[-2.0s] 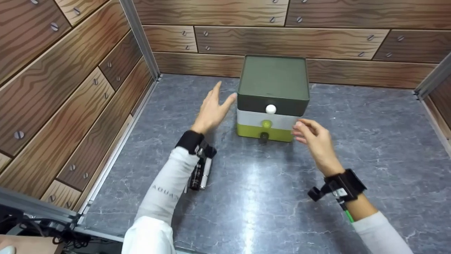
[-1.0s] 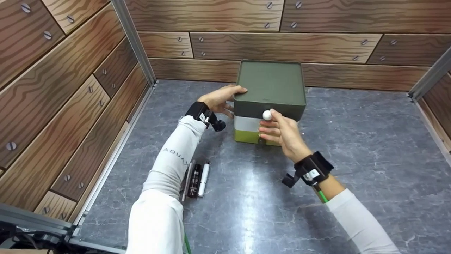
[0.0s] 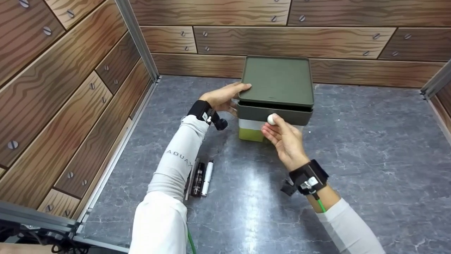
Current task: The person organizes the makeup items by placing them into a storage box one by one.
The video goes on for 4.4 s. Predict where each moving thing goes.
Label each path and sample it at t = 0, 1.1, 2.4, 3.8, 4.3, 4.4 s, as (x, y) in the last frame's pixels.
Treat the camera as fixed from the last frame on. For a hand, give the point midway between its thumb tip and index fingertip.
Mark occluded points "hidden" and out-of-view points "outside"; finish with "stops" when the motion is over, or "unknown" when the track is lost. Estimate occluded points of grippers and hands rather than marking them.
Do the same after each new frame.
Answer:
dark green drawer with white knob: (274, 115) (273, 128) (273, 140) hidden (273, 139) (273, 139)
left hand: (256, 93) (257, 92) (256, 91) (183, 171) (180, 176) (180, 175)
right hand: (277, 121) (276, 146) (277, 170) unknown

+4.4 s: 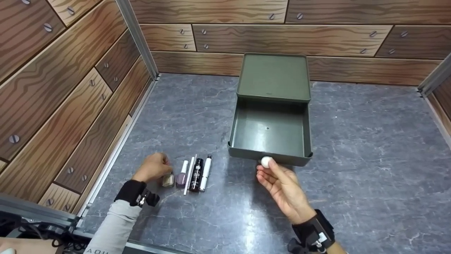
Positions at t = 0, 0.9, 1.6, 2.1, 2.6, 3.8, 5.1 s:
cream nail polish bottle: (168, 179) (178, 165) (199, 149) (228, 135) (251, 128) (285, 136) (285, 136)
left hand: (178, 171) (192, 157) (213, 141) (243, 127) (265, 120) (294, 126) (247, 105)

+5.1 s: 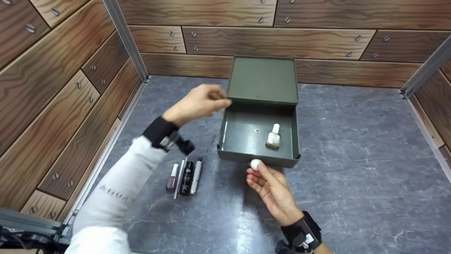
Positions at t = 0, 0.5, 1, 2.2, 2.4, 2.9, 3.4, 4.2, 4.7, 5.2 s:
purple nail polish bottle: (171, 180) (171, 180) (171, 180) (169, 173) (171, 167) (179, 155) (184, 146) (204, 131) (223, 127) (238, 130)
left hand: (236, 108) (194, 138) (187, 167) (181, 168) (184, 161) (191, 148) (198, 138) (218, 119) (236, 116) (251, 119)

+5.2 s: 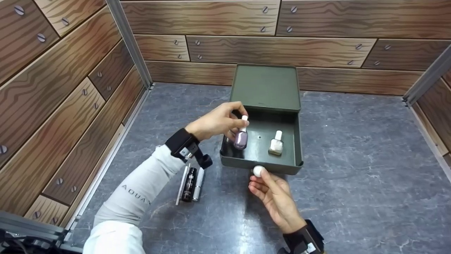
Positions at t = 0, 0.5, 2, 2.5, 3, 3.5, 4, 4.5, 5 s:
dark green drawer with white knob: (261, 143) (262, 143) (262, 144) (262, 143) (262, 143) (263, 139) (263, 137) (263, 133) (263, 126)
purple nail polish bottle: (241, 137) (252, 139) (252, 135) stops
left hand: (254, 126) (262, 130) (260, 90) (247, 88) (250, 98) stops
right hand: (265, 174) (265, 174) (265, 174) (265, 175) (265, 174) (268, 167) (268, 162) (267, 152) (267, 138)

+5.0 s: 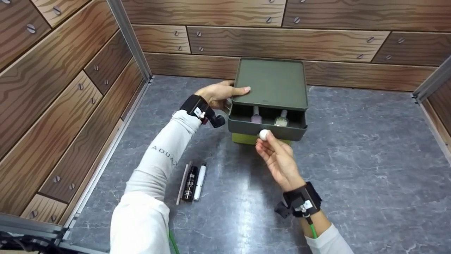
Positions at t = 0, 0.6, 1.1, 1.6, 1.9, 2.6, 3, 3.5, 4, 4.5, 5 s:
dark green drawer with white knob: (267, 125) (268, 116) stops
white drawer with lime knob: hidden (257, 126) (257, 126) (257, 126) (263, 127) (264, 130) (263, 135) (263, 139) (262, 143) (262, 148) (263, 152)
right hand: (271, 137) (273, 124) (273, 121) (268, 137) (268, 135) (267, 138) (267, 147) (266, 157) (265, 166) (266, 176) (265, 182)

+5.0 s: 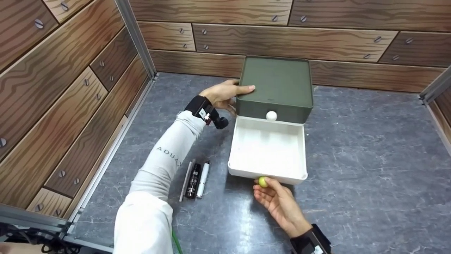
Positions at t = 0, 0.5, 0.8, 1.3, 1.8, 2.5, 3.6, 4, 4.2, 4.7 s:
thin white makeup pencil: (185, 181) (185, 181) (185, 181) (185, 181) (185, 181) (185, 182) (185, 180) (181, 170) stops
left hand: (257, 91) (253, 90) (250, 89) (219, 119) (198, 161) (197, 173) (194, 174) (190, 164) (190, 163) (192, 162)

